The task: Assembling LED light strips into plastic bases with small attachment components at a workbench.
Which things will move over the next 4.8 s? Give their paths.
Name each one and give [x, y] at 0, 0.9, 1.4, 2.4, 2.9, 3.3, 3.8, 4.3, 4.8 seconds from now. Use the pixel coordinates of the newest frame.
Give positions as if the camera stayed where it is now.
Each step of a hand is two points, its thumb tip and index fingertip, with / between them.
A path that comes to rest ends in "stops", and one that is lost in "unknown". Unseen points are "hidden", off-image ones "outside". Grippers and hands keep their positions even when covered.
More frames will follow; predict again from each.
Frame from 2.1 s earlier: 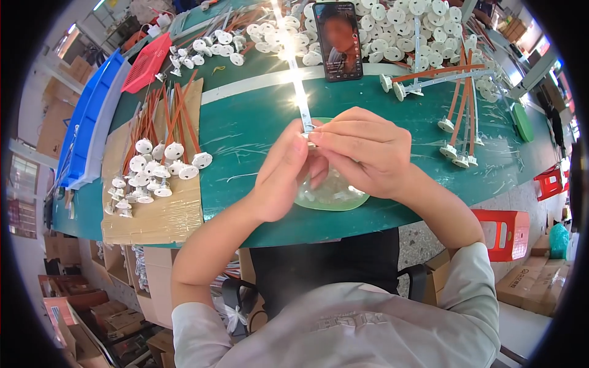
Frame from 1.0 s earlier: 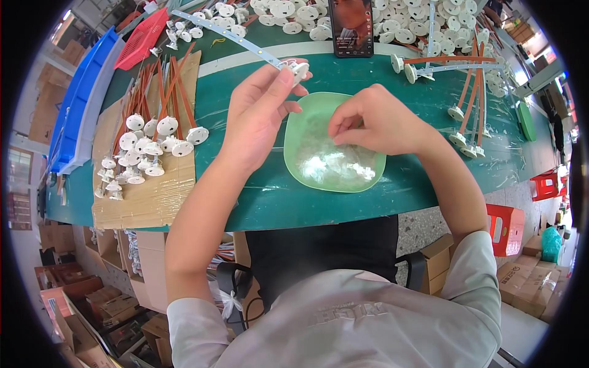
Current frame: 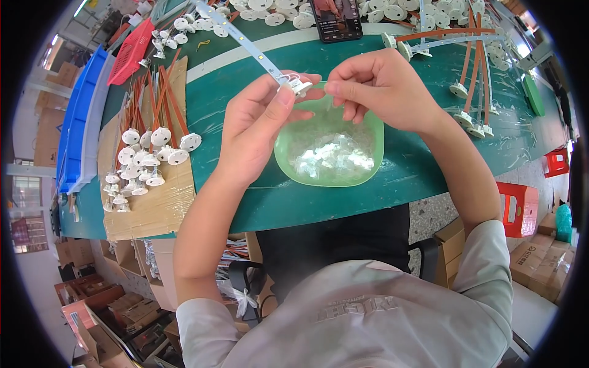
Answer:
LED strip with white round base: [251, 50] [273, 58] [281, 59] [250, 58] [246, 54] [213, 75] [231, 120] [233, 110] [218, 101]
left hand: [289, 86]/[308, 74] [281, 114]/[317, 97] [254, 93]/[312, 89] [248, 90]/[298, 74] [237, 92]/[292, 73] [271, 110]/[289, 66] [293, 136]/[289, 76] [294, 129]/[297, 85] [304, 128]/[301, 74]
right hand: [330, 85]/[328, 93] [329, 92]/[322, 78] [322, 103]/[311, 90] [332, 93]/[330, 83] [331, 97]/[331, 89] [340, 86]/[344, 84] [331, 119]/[329, 112] [323, 120]/[319, 113] [327, 116]/[323, 112]

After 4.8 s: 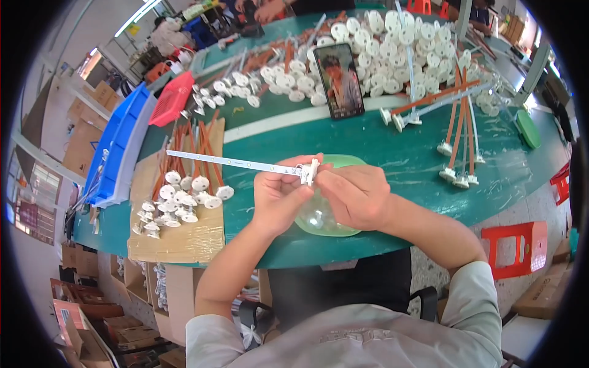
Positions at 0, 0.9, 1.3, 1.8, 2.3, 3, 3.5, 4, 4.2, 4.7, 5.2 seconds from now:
LED strip with white round base: [437, 105] [437, 105] [443, 97] [432, 99] [294, 130] [281, 133] [272, 133] [276, 127] [268, 127] [240, 128] [259, 127]
left hand: [308, 189]/[308, 149] [186, 185]/[174, 176] [285, 148]/[277, 145] [276, 149]/[271, 152] [295, 169]/[304, 151] [309, 196]/[312, 168] [302, 186]/[304, 159] [300, 176]/[304, 152] [286, 168]/[293, 148] [277, 157]/[272, 141] [301, 169]/[296, 153]
right hand: [324, 181]/[320, 178] [340, 165]/[336, 158] [419, 112]/[417, 108] [393, 125]/[395, 112] [321, 175]/[310, 170] [328, 183]/[320, 177] [322, 178]/[321, 168] [326, 172]/[321, 163] [333, 155]/[330, 146] [331, 212]/[325, 204] [328, 196]/[323, 192]

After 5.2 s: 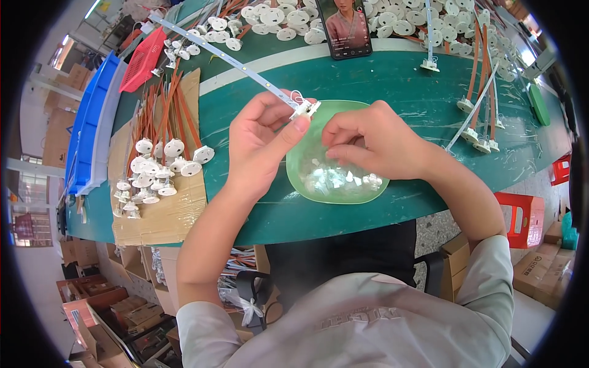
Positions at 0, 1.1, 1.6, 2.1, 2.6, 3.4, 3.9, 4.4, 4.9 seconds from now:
LED strip with white round base: [244, 70] [226, 92] [224, 97] [230, 112] [231, 116] [246, 113] [238, 98] hidden hidden
LED strip with white round base: [470, 115] [470, 115] [470, 115] [470, 115] [470, 115] [470, 115] [470, 115] [485, 114] [449, 41]
left hand: [303, 121]/[295, 99] [307, 131]/[291, 100] [306, 132]/[290, 97] [306, 142]/[283, 96] [314, 144]/[291, 102] [311, 138]/[294, 102] [308, 140]/[297, 98] [134, 123]/[127, 107] [221, 111]/[223, 95]
right hand: [337, 154]/[330, 149] [335, 128]/[325, 116] [337, 127]/[328, 118] [331, 137]/[326, 128] [330, 139]/[323, 128] [333, 126]/[335, 121] [328, 132]/[328, 124] [444, 161]/[436, 139] [416, 172]/[455, 176]

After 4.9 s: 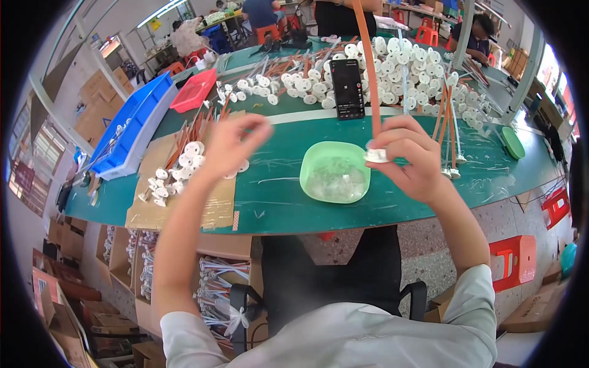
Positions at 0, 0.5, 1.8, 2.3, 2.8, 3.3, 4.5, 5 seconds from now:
LED strip with white round base: [373, 92] [321, 93] [299, 115] [301, 114] [276, 118] [274, 135] [280, 137] [283, 134]
left hand: [267, 130]/[268, 125] [326, 127]/[344, 131] [326, 163]/[332, 141] [324, 164]/[329, 146] [318, 151]/[315, 131] [324, 161]/[316, 137] [319, 156]/[306, 130] [320, 159]/[311, 135]
right hand: [371, 163]/[388, 155] [339, 136]/[339, 117] [341, 159]/[331, 150] [338, 159]/[331, 149] [339, 151]/[338, 136] [334, 192]/[329, 186] [335, 151]/[335, 147] [336, 157]/[331, 150]

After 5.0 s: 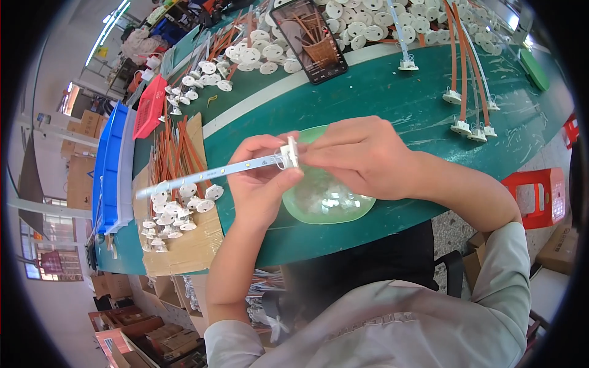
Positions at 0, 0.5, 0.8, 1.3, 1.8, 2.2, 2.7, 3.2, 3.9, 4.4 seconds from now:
LED strip with white round base: [228, 169] [230, 166] [236, 170] [233, 138] [224, 122] [258, 109] [258, 105] [298, 109] [307, 99] [291, 111]
left hand: [300, 173]/[275, 138] [301, 175]/[285, 141] [299, 181]/[285, 150] [298, 166]/[286, 123] [318, 166]/[299, 119] [325, 172]/[304, 124] [327, 169]/[303, 119] [325, 167]/[296, 123] [329, 174]/[314, 133] [325, 166]/[302, 121]
right hand: [322, 161]/[310, 158] [314, 163]/[313, 159] [319, 163]/[316, 160] [317, 163]/[314, 158] [320, 157]/[310, 150] [323, 150]/[316, 146] [323, 146]/[318, 142] [324, 151]/[319, 139] [327, 151]/[318, 149] [324, 146]/[322, 144]

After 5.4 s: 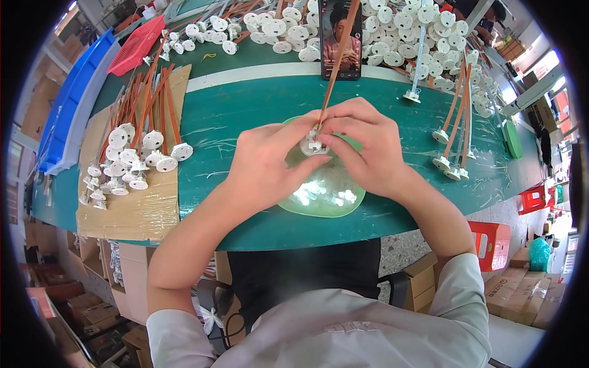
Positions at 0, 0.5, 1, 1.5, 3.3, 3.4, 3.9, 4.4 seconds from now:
LED strip with white round base: [331, 83] [312, 89] [309, 86] [210, 39] hidden hidden hidden hidden
LED strip with white round base: [419, 63] [419, 63] [419, 63] [419, 63] [364, 60] [342, 52] [304, 71] [303, 87]
left hand: [321, 157]/[325, 116] [320, 151]/[318, 101] [317, 150]/[312, 105] [218, 90]/[211, 47] [302, 99]/[331, 92] [306, 126]/[322, 98] [313, 148]/[330, 130] [316, 155]/[327, 130]
right hand: [326, 140]/[326, 133] [333, 127]/[333, 124] [360, 95]/[362, 94] [377, 84]/[380, 89] [319, 137]/[314, 103] [327, 141]/[318, 110] [331, 150]/[330, 126] [325, 152]/[330, 133]

